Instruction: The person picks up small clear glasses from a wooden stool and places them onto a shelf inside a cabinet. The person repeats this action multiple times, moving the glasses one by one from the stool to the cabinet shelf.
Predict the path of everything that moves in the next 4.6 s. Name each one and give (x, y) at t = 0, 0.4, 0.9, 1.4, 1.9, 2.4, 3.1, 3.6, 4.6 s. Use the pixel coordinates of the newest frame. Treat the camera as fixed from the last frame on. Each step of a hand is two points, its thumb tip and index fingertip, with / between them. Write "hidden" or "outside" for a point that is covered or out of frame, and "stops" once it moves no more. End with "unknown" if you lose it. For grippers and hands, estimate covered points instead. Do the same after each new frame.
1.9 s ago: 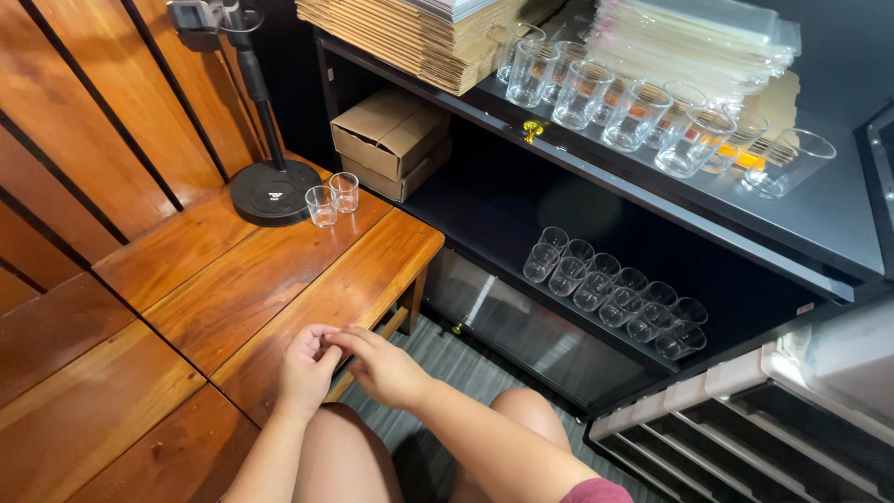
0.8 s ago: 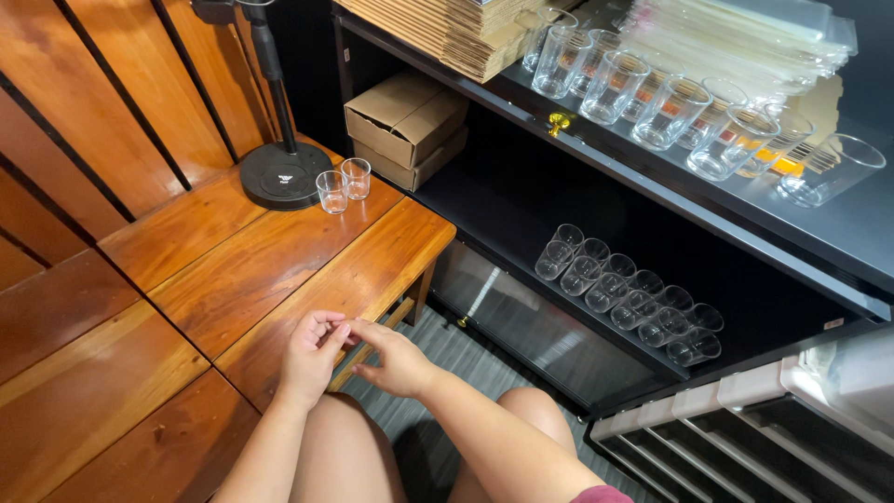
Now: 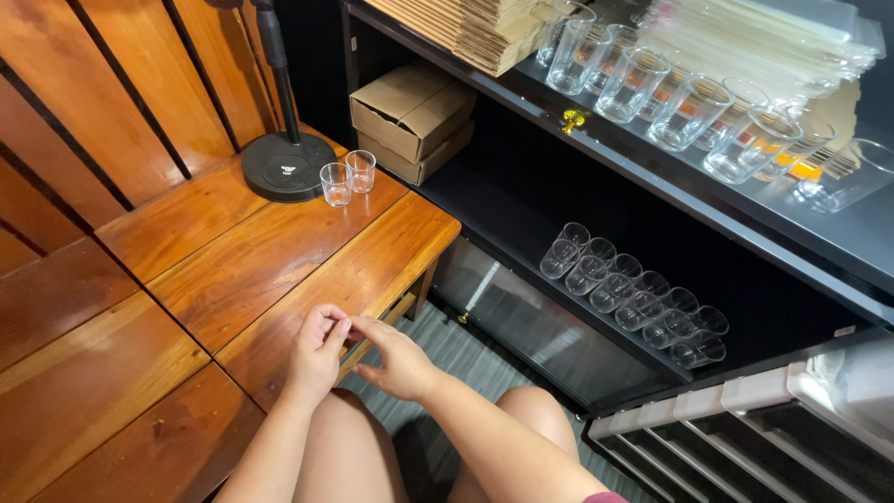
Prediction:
small clear glass: (335, 183) (335, 183) (335, 183) (341, 185) (374, 203) (595, 226) (841, 183) (821, 175) (821, 180)
left hand: (347, 322)/(345, 317) (348, 298)/(347, 297) (335, 203)/(323, 192) (342, 200)/(329, 181) (371, 221)/(355, 206) (563, 261)/(568, 221) (777, 241)/(793, 178) (773, 233)/(784, 173) (755, 253)/(780, 185)
right hand: (348, 368)/(341, 315) (350, 330)/(343, 293) (354, 226)/(366, 204) (338, 214)/(354, 188) (368, 225)/(384, 200) (560, 249)/(596, 215) (796, 194)/(863, 172) (783, 186)/(846, 176) (798, 210)/(875, 196)

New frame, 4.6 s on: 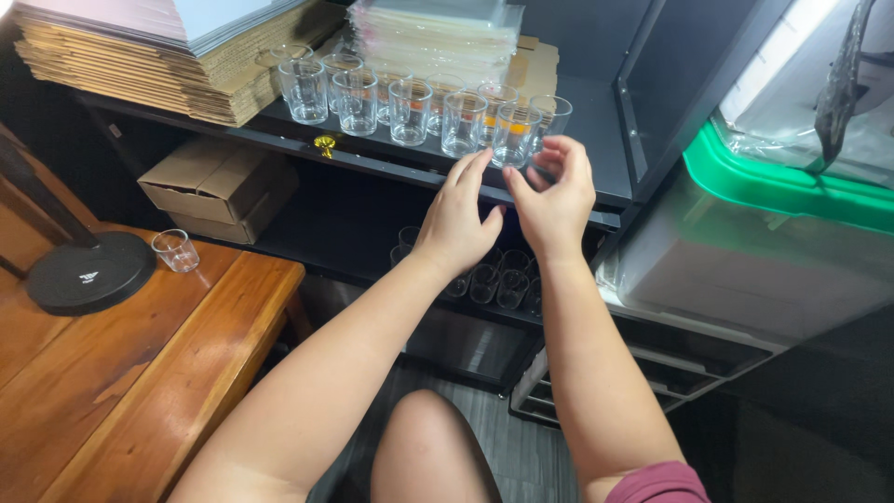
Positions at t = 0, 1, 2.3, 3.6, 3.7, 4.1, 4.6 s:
left hand: (496, 212)/(489, 152) (238, 382)/(230, 355) (205, 415)/(212, 390) (211, 412)/(212, 392) (214, 412)/(215, 392) (186, 357)/(185, 346) (186, 276)/(167, 261)
right hand: (508, 168)/(548, 141) (243, 390)/(231, 361) (225, 442)/(194, 406) (227, 442)/(198, 410) (232, 440)/(199, 410) (219, 361)/(209, 345) (207, 278)/(218, 245)

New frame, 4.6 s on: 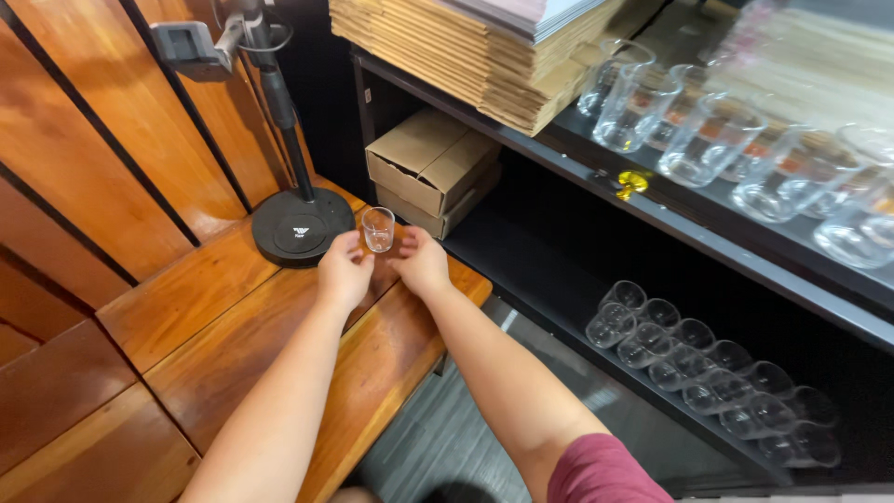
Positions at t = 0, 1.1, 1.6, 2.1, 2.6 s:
small clear glass: (379, 229) (519, 305) outside outside outside
left hand: (372, 255)/(358, 233) (490, 339)/(488, 288) outside outside outside
right hand: (388, 263)/(405, 230) (501, 333)/(537, 295) outside outside outside

